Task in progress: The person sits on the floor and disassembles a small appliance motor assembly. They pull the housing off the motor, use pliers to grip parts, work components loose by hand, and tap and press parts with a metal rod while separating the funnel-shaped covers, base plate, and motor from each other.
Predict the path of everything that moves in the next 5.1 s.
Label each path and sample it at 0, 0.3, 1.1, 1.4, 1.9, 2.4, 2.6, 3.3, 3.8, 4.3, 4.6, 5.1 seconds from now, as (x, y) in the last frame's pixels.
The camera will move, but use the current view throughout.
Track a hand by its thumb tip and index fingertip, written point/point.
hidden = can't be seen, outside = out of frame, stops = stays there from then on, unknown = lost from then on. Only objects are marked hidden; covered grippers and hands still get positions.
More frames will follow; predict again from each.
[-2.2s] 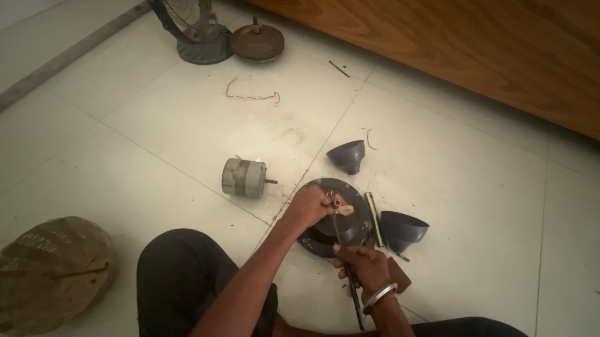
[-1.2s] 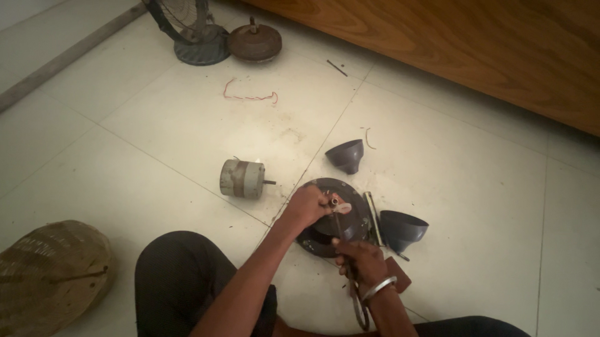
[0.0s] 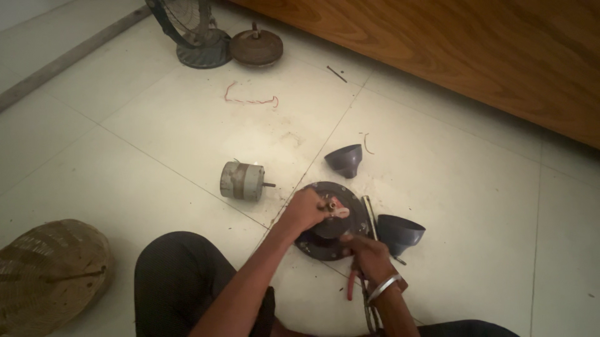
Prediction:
long dark metal scissors: (364, 286) (387, 288) (390, 274) (390, 274) (390, 274) (390, 274) (390, 274) (390, 274) (390, 274) (392, 283) (393, 281) (441, 289)
left hand: (332, 214)/(326, 207) (325, 213)/(322, 211) (328, 219)/(327, 214) (329, 219)/(323, 217) (326, 218)/(317, 220) (326, 223)/(324, 209) (326, 222)/(322, 209) (329, 221)/(327, 205) stops
right hand: (348, 239)/(343, 246) (402, 250)/(406, 251) (378, 237)/(380, 234) (336, 219)/(339, 214) (336, 217)/(340, 217) (331, 220)/(335, 217) (333, 218)/(336, 216) (339, 221)/(339, 222) (336, 220)/(338, 221) (387, 274)/(417, 280) (384, 280)/(403, 281) (435, 277)/(425, 277)

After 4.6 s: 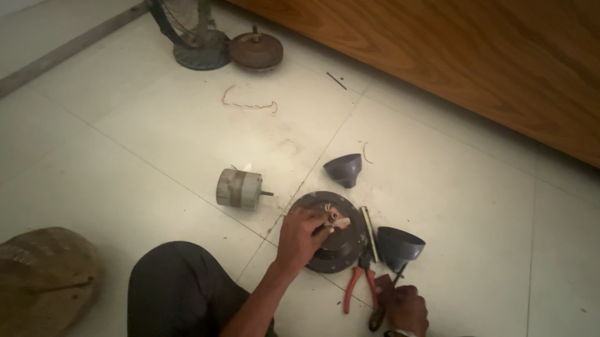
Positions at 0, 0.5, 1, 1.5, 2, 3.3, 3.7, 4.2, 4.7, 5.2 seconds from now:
long dark metal scissors: (390, 294) (439, 303) (368, 295) (346, 292) (344, 283) (345, 278) (350, 279) (363, 272) (376, 264) (359, 257)
right hand: (379, 289)/(397, 291) (430, 287)/(420, 287) (350, 306)/(341, 281) (336, 305)/(340, 284) (334, 290)/(339, 269) (336, 291)/(339, 269) (342, 284)/(354, 271) (352, 277)/(357, 267) (357, 256)/(359, 251) (341, 248)/(354, 246)

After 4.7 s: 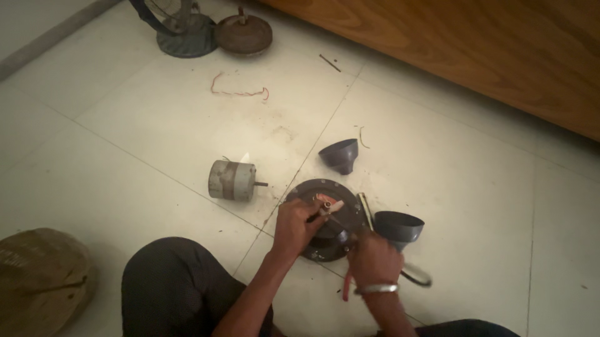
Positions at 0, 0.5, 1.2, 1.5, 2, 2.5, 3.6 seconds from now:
long dark metal scissors: (373, 251) (354, 246) (359, 255) (349, 240) (379, 243) (371, 254) (365, 261)
right hand: (356, 242)/(358, 238) (340, 235)/(353, 232) (343, 226)/(341, 229) (332, 223)/(339, 225) (334, 219)/(341, 218) (332, 211)/(336, 213) (324, 217)/(327, 212)

